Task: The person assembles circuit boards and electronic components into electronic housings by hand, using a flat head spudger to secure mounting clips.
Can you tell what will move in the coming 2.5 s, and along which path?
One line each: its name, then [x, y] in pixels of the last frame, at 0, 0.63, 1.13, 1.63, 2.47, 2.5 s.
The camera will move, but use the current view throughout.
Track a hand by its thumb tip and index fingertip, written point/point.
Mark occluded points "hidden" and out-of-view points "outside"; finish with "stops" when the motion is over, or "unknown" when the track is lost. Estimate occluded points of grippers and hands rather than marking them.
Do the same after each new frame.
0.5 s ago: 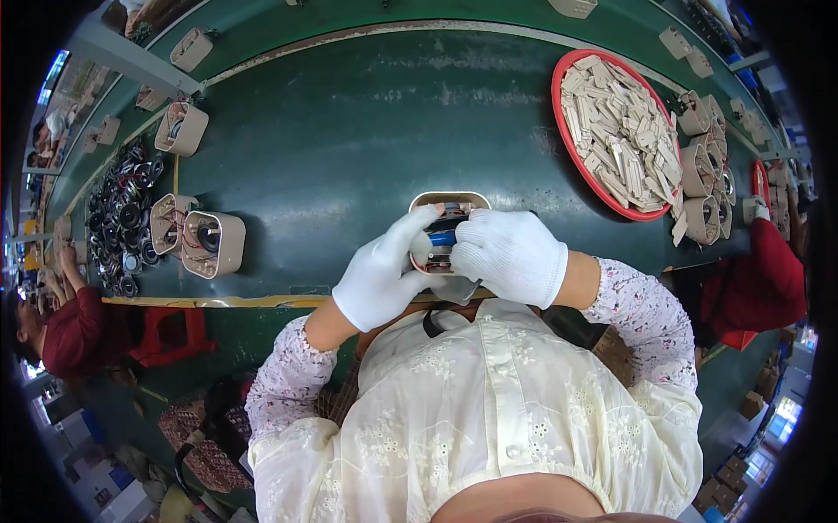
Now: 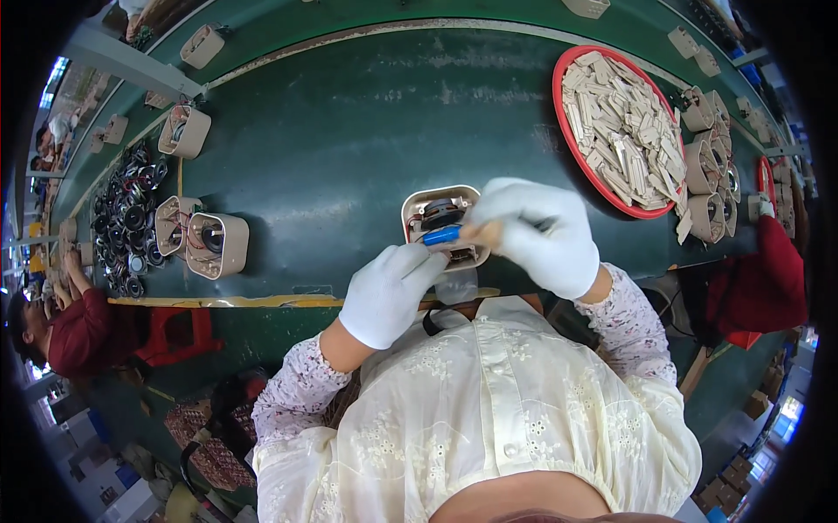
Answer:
beige plastic housing with speaker and blue battery: [444, 228] [444, 217] [437, 218] [459, 214] stops
flat beige plastic mounting clip: hidden hidden [575, 112] [468, 239] hidden hidden
thin flat head spudger: [538, 225] hidden hidden hidden [496, 283] [496, 285]
left hand: [424, 282]/[443, 259] [420, 279]/[427, 271] [438, 276]/[443, 229] [455, 270]/[454, 194] [447, 264]/[460, 256] [447, 264]/[460, 255]
right hand: [482, 235]/[467, 235] [439, 253]/[421, 249] [576, 115]/[585, 116] [491, 233]/[482, 229] [487, 265]/[473, 253] [486, 266]/[474, 257]

